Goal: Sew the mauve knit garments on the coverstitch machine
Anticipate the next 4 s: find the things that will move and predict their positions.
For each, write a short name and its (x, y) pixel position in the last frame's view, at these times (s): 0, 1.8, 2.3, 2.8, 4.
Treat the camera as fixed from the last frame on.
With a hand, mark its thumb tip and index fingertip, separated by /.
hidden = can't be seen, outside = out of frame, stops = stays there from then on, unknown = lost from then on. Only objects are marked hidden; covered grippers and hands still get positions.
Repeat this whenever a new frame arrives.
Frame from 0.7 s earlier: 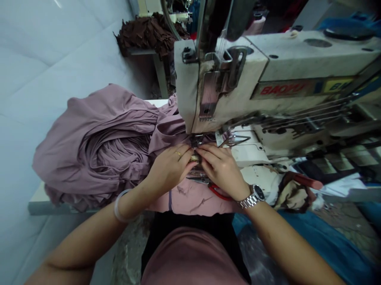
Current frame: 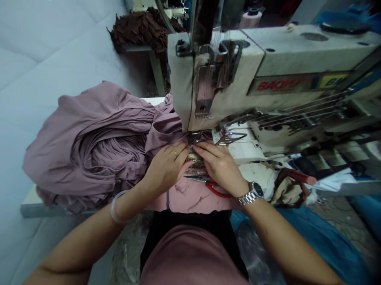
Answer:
mauve knit garment: (174, 133) (167, 117) (172, 116) (158, 126) (178, 142)
left hand: (193, 162)/(191, 149) (141, 110)/(142, 104) (165, 90)/(166, 90) (122, 138)/(126, 130) (180, 164)/(191, 157)

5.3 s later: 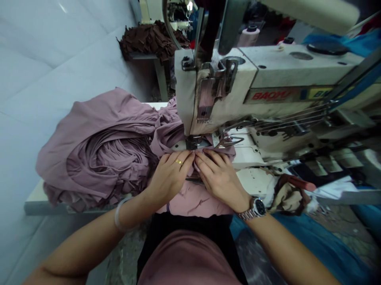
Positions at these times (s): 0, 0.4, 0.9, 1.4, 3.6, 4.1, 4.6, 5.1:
mauve knit garment: (180, 146) (180, 143) (181, 141) (177, 137) (171, 132) (175, 138) (178, 140) (181, 143)
left hand: (186, 168)/(193, 155) (185, 166)/(193, 153) (187, 165)/(193, 159) (192, 162)/(192, 154) (171, 114)/(174, 115) (153, 165)/(153, 148) (149, 163)/(147, 153) (157, 150)/(155, 144)
right hand: (200, 170)/(195, 159) (199, 168)/(195, 154) (199, 167)/(194, 160) (199, 161)/(194, 153) unknown

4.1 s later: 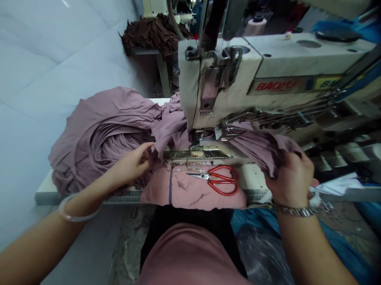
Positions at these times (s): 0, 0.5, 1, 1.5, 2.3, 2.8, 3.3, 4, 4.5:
mauve knit garment: (177, 133) (180, 135) (184, 137) (182, 131) (186, 138) (185, 139) (185, 138) (186, 135) (186, 135)
left hand: (156, 159)/(156, 143) (152, 157)/(150, 147) (160, 145)/(158, 139) (144, 108)/(145, 115) (186, 160)/(194, 148) (187, 161)/(193, 150) (188, 162)/(195, 149) (186, 158)/(194, 147) (192, 159)/(195, 154)

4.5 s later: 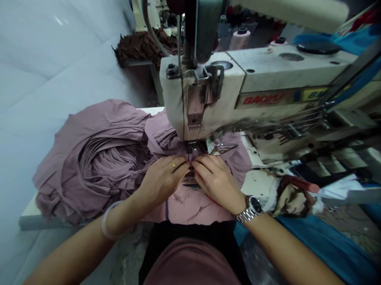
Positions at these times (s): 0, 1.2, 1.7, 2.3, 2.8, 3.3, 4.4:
left hand: (186, 171)/(190, 166) (155, 157)/(147, 151) (154, 154)/(146, 160) (105, 153)/(104, 149) (178, 174)/(187, 167) (183, 176)/(192, 168) (182, 172)/(191, 158)
right hand: (196, 171)/(192, 166) (219, 177)/(231, 168) (237, 178)/(240, 179) (276, 171)/(266, 173) (210, 175)/(199, 165) (208, 174)/(197, 165) (200, 174)/(192, 168)

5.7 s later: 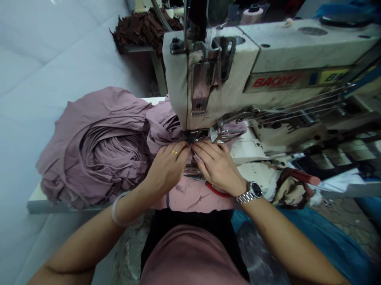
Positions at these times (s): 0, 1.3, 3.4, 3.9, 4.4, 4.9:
mauve knit garment: (176, 135) (172, 131) (166, 120) (168, 130) (167, 129) (175, 140)
left hand: (184, 159)/(191, 148) (191, 158)/(191, 148) (146, 130)/(152, 115) (127, 132)/(132, 125) (134, 134)/(127, 143) (180, 164)/(186, 160)

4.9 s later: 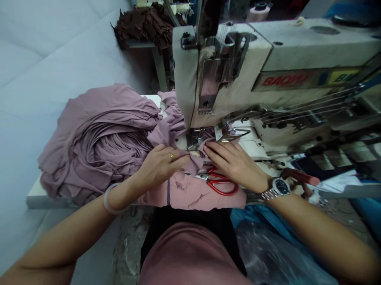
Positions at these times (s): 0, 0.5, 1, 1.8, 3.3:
left hand: (182, 162)/(188, 158) (180, 164)/(189, 156) (186, 162)/(194, 150) (185, 163)/(193, 151) (191, 159)/(193, 151)
right hand: (215, 160)/(204, 148) (208, 166)/(200, 152) (205, 165)/(199, 155) (200, 169)/(199, 163) (198, 156)/(193, 149)

